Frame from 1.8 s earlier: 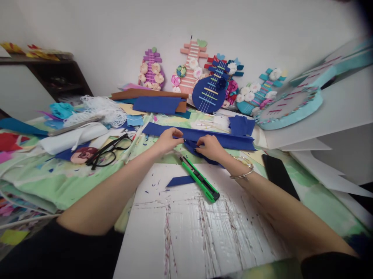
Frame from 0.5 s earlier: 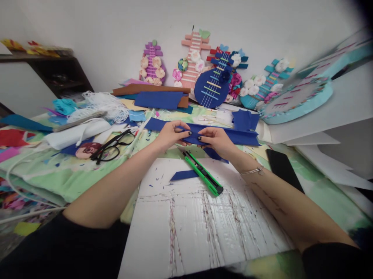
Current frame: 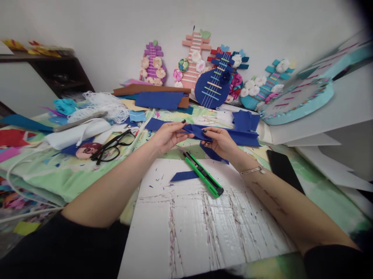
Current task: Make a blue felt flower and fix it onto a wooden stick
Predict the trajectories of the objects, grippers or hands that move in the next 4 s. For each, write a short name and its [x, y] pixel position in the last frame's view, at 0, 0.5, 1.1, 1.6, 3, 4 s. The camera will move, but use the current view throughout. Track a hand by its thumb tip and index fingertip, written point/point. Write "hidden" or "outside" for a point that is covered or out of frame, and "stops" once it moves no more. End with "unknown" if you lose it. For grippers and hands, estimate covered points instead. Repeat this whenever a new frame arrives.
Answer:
stack of blue felt petals: [196, 132] [197, 134] [197, 137] [199, 135] [193, 139] [195, 135]
left hand: [185, 124]/[189, 125] [192, 131]/[194, 129] [195, 136]/[194, 135] [188, 134]/[194, 130] [196, 142]/[196, 134] [193, 133]/[195, 132]
right hand: [203, 132]/[204, 130] [201, 134]/[202, 132] [202, 135]/[202, 132] [207, 136]/[205, 132] [199, 140]/[200, 135] [200, 137]/[197, 131]

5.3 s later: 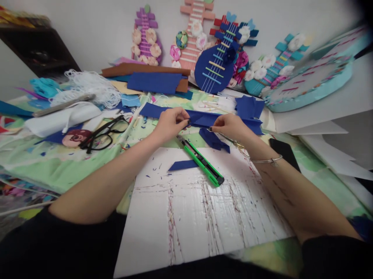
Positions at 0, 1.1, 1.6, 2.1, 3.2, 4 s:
stack of blue felt petals: [199, 120] [197, 130] [194, 124] [196, 126] [194, 130] [195, 126]
small pile of blue felt pieces: [213, 139] [198, 139] hidden hidden hidden hidden
left hand: [188, 122]/[189, 120] [197, 126]/[192, 132] [194, 118]/[192, 119] [190, 122]/[189, 123] [195, 122]/[193, 128] [197, 124]/[194, 125]
right hand: [210, 129]/[215, 129] [196, 125]/[204, 126] [199, 128]/[202, 120] [210, 119]/[210, 111] [200, 126]/[205, 124] [202, 123]/[205, 123]

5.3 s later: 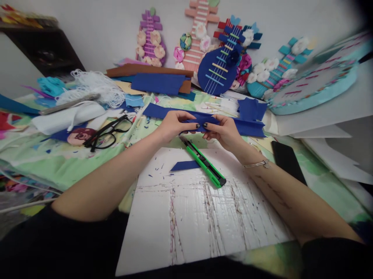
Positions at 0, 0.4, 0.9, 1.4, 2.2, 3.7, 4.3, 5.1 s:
stack of blue felt petals: [201, 122] [200, 120] [197, 117] [196, 118] [202, 120] [198, 124] [197, 124] [199, 115]
left hand: [200, 126]/[197, 122] [197, 123]/[195, 118] [187, 116]/[192, 115] [193, 122]/[190, 114] [195, 122]/[199, 118] [191, 129]/[198, 124] [191, 126]/[198, 123] [191, 114]/[189, 125]
right hand: [203, 125]/[207, 122] [208, 124]/[203, 118] [214, 125]/[208, 121] [205, 125]/[201, 119] [205, 121]/[207, 120] [201, 129]/[199, 120] [202, 128]/[201, 122] [193, 138]/[202, 140]

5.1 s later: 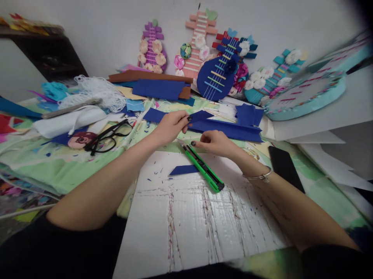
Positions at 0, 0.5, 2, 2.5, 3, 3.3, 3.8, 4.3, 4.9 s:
stack of blue felt petals: [199, 119] [199, 172] [193, 134] [192, 140] [195, 139] [195, 139] [195, 139] [190, 139] [190, 138]
blue felt petal piece: [184, 170] [184, 170] [186, 148] [190, 144] hidden hidden hidden hidden hidden
green utility knife: [204, 169] [213, 170] [230, 166] [230, 166] [230, 166] [230, 166] hidden hidden hidden
left hand: [191, 119]/[188, 129] [198, 171]/[193, 177] [192, 134]/[190, 138] [196, 142]/[196, 145] [192, 143]/[197, 138] [188, 142]/[190, 142] [185, 139]/[188, 138] [183, 140]/[181, 137] [182, 139]/[181, 139]
right hand: [193, 142]/[202, 144] [194, 159]/[206, 158] [200, 153]/[197, 152] [202, 146]/[200, 146] [201, 143]/[198, 141] [201, 142]/[197, 141] [201, 142]/[195, 136] [198, 142]/[196, 141] [199, 142]/[195, 141]

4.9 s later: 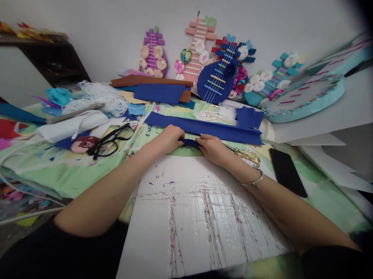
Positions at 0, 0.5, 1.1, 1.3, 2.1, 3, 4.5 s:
stack of blue felt petals: [191, 143] [189, 142] [190, 142] [189, 142] [189, 144] [190, 142] [186, 134]
left hand: [182, 143]/[181, 143] [180, 141]/[182, 142] [180, 143]/[182, 142] [180, 143]/[179, 143] [180, 143]/[182, 144] [181, 142]/[183, 143] [189, 123]/[190, 124]
right hand: [199, 146]/[196, 145] [201, 145]/[197, 146] [200, 145]/[196, 146] [200, 145]/[195, 146] [200, 146]/[195, 146] [200, 143]/[195, 142] [189, 152]/[192, 146]

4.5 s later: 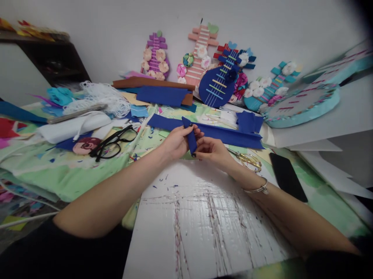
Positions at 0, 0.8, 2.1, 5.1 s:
left hand: [193, 126]/[195, 127] [194, 123]/[196, 126] [198, 128]/[198, 134] [198, 124]/[194, 133]
right hand: [193, 156]/[197, 149] [200, 149]/[204, 153] [194, 154]/[197, 155] unknown

